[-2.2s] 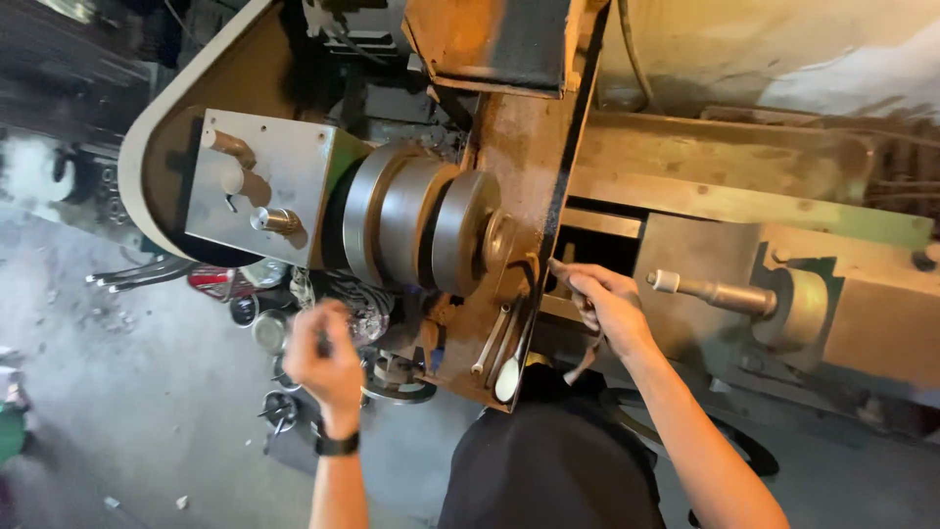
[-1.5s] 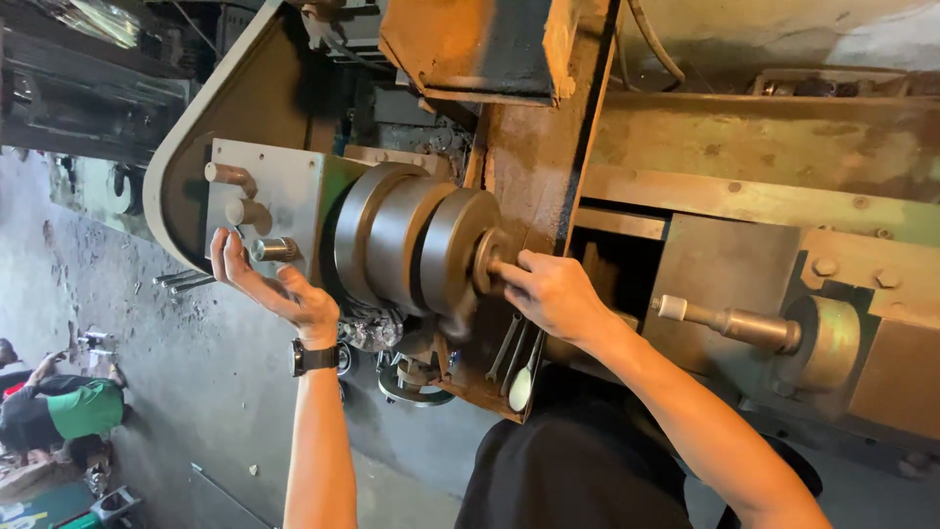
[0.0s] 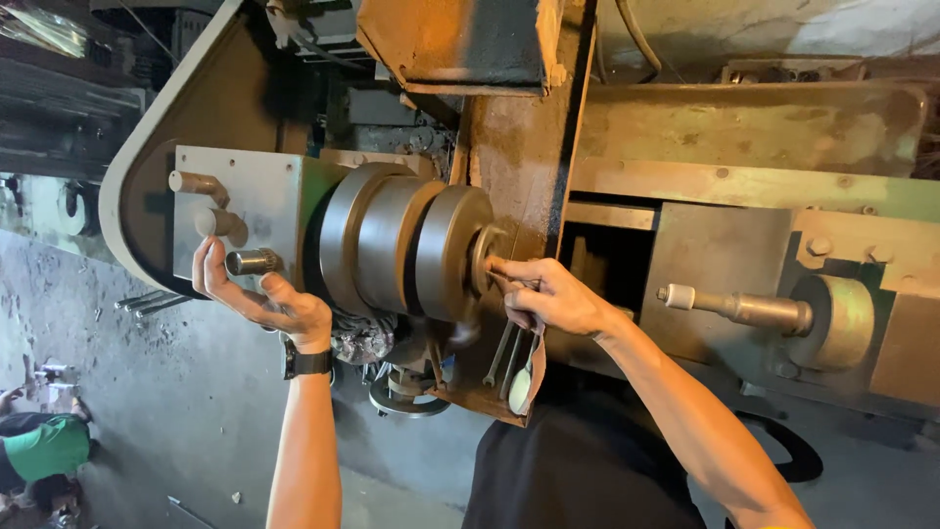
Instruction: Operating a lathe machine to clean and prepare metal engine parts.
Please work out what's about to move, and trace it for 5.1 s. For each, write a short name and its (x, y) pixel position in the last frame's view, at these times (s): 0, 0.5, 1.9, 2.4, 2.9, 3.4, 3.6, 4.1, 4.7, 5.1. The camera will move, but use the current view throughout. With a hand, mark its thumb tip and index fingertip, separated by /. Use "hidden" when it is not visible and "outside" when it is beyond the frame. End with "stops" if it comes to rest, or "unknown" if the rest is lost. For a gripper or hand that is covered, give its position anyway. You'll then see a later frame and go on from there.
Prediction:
left hand: (265, 275)/(215, 241) (267, 269)/(219, 238) (269, 265)/(221, 239) (275, 263)/(229, 238) (279, 255)/(234, 234) (277, 251)/(232, 225) (276, 249)/(228, 223) (278, 253)/(228, 226) (269, 254)/(219, 226) (269, 257)/(218, 231)

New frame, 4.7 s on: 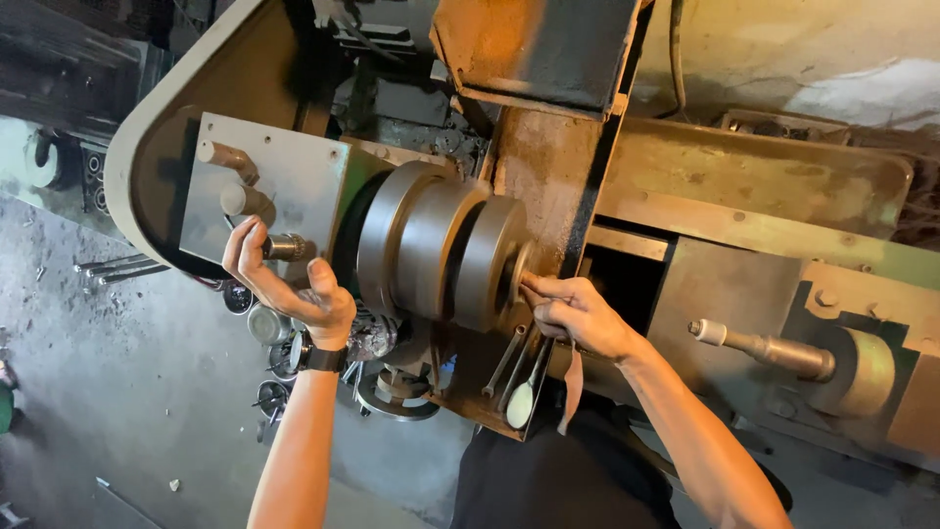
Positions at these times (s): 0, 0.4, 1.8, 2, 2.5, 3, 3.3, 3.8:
sandpaper strip: (574, 375) (581, 376) (584, 370) (616, 384) (606, 363) (591, 353) (592, 347) (531, 275)
left hand: (315, 261)/(259, 226) (315, 265)/(258, 231) (307, 268)/(252, 244) (299, 259)/(246, 243) (304, 258)/(252, 242) (301, 264)/(261, 251) stops
right hand: (541, 313)/(513, 286) (540, 310)/(515, 293) (579, 318)/(568, 281) (590, 311)/(568, 290) (570, 288)/(551, 285) (551, 269)/(541, 265) (544, 275)/(536, 260) (545, 292)/(526, 267)

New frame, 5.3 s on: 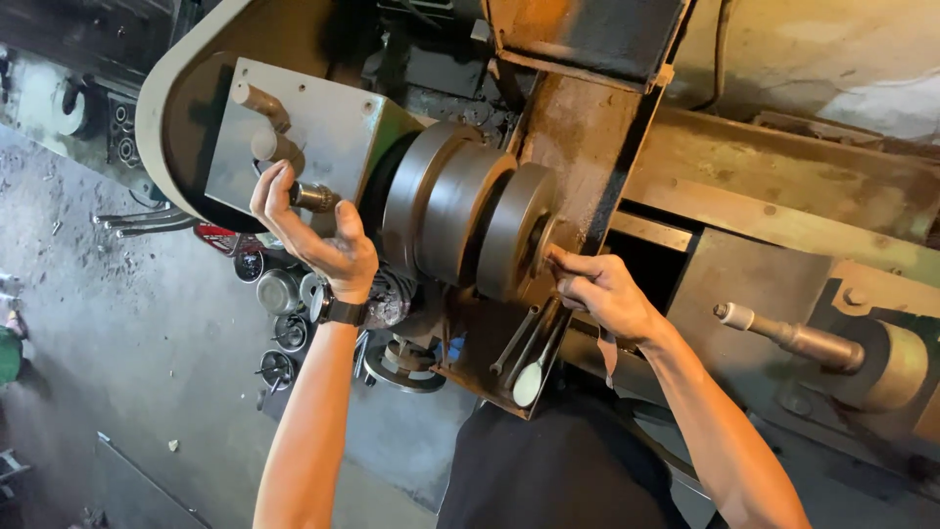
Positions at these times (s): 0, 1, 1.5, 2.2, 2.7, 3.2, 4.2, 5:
sandpaper strip: (608, 347) (618, 331) (616, 338) (615, 364) outside hidden hidden hidden
dirty grey rag: (389, 300) (389, 300) (389, 300) (389, 300) (389, 300) (372, 287) (337, 262) (221, 347)
left hand: (343, 196)/(287, 167) (357, 190)/(307, 159) (361, 186)/(312, 155) (352, 202)/(298, 169) (563, 458)/(573, 425) (712, 487)/(741, 455) (378, 308)/(323, 297) (82, 431)/(75, 411)
right hand: (564, 285)/(537, 249) (567, 271)/(543, 258) (572, 275)/(543, 256) (573, 292)/(553, 257) (882, 489)/(887, 463) outside (678, 418)/(667, 408) (422, 433)/(417, 418)

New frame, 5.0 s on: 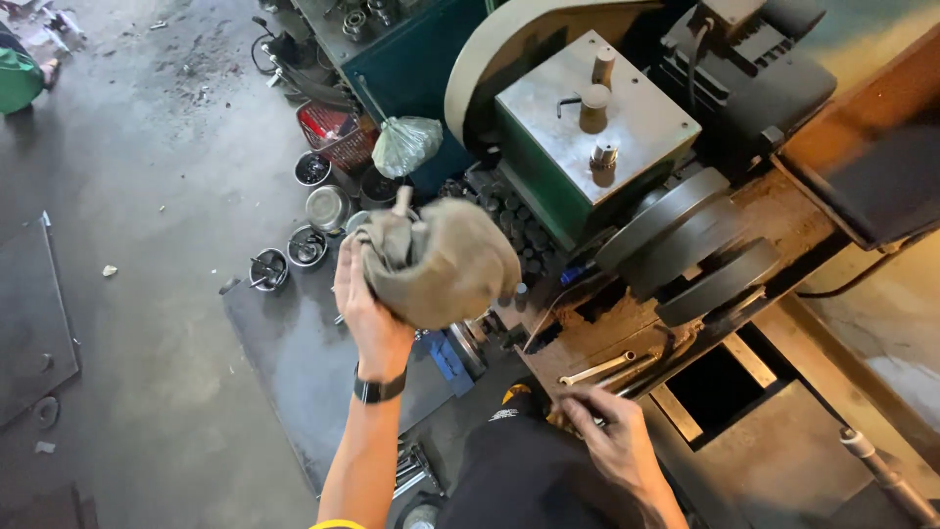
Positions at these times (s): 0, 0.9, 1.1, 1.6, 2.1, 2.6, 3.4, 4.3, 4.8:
dirty grey rag: (438, 262) outside outside outside (823, 473) (733, 465) (738, 490) (582, 389) (516, 386)
shiny steel pin: (604, 159) (604, 159) (604, 159) (604, 159) (604, 159) (604, 159) (604, 159) (604, 159) (681, 222)
round lathe chuck: (690, 257) (690, 257) (690, 257) (690, 257) (690, 257) (682, 329) (781, 336) stops
left hand: (360, 251)/(362, 235) outside outside outside (823, 511)/(840, 478) (724, 250)/(686, 233) (616, 485)/(625, 473) (574, 395)/(577, 379) (444, 380)/(462, 359)
right hand: (569, 403)/(561, 393) outside outside outside (815, 481)/(842, 433) (720, 424)/(764, 372) (743, 407)/(752, 378) (603, 455)/(614, 406) (660, 222)/(697, 216)

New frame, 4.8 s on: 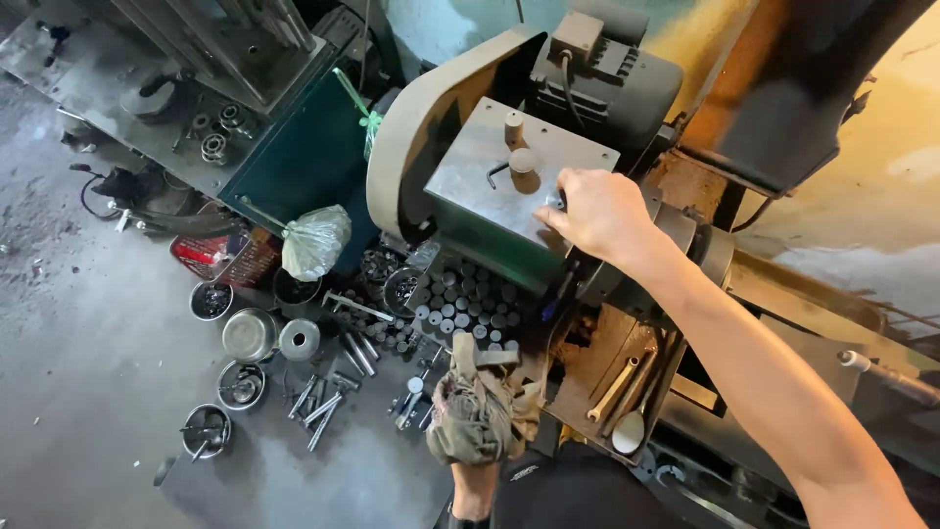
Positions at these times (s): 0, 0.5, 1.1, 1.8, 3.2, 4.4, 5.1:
dirty grey rag: (482, 408) (552, 384) (504, 366) (486, 372) (414, 382) stops
shiny steel pin: (557, 201) (561, 275) (567, 378) (579, 378) (655, 413) (706, 368) (692, 352)
small metal bearing sleeve: (566, 237) (566, 237) (566, 237) (566, 237) (540, 242) (697, 366) hidden
round lathe chuck: (676, 264) (676, 264) (676, 264) (676, 264) (676, 264) (676, 264) (612, 336)
left hand: (412, 437)/(422, 406) (514, 355)/(503, 331) (469, 346)/(485, 341) (471, 390)/(471, 365) (540, 255)/(531, 232) (608, 361)/(622, 334) (546, 317)/(554, 292)
right hand: (538, 212)/(567, 191) (571, 355)/(561, 365) (578, 402)/(583, 375) (580, 384)/(576, 364) (648, 431)/(646, 401) (652, 383)/(649, 365) (630, 376)/(632, 351)

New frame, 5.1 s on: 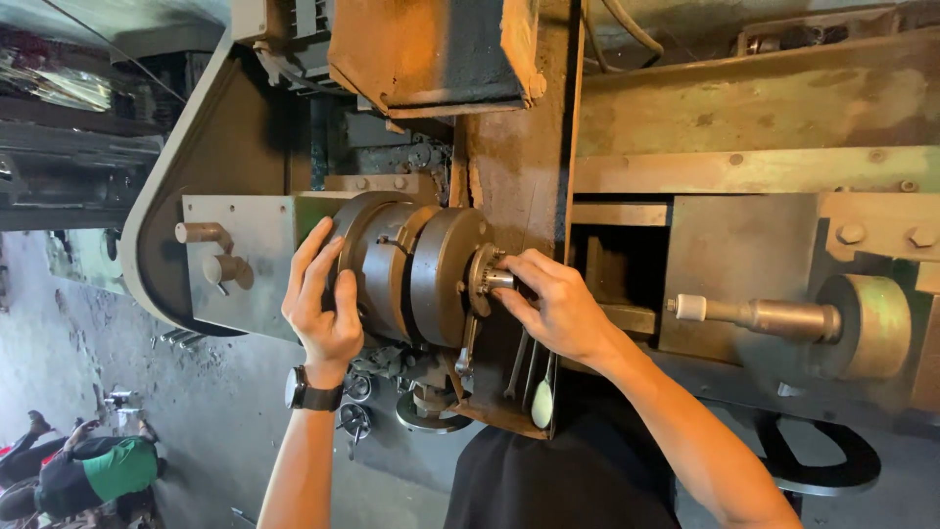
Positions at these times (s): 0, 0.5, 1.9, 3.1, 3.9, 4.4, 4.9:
shiny steel pin: (499, 278) (488, 271) (431, 339) (431, 339) hidden hidden hidden
round lathe chuck: (419, 273) (412, 266) (235, 414) outside (298, 288) (271, 304) (244, 339)
white spoon: (545, 397) (545, 397) (545, 397) (557, 383) (460, 366) (451, 366) (511, 458)
left hand: (341, 270)/(337, 238) (342, 266)/(338, 237) (346, 256)/(310, 211) (312, 345)/(227, 330) (505, 222)/(516, 199) (524, 246)/(509, 219) (548, 260)/(521, 226)
right hand: (499, 296)/(498, 264) (494, 292)/(493, 259) (553, 366)/(563, 353) (553, 405)/(543, 405) (456, 380)/(442, 356) (440, 364)/(432, 340) (521, 474)/(504, 464)

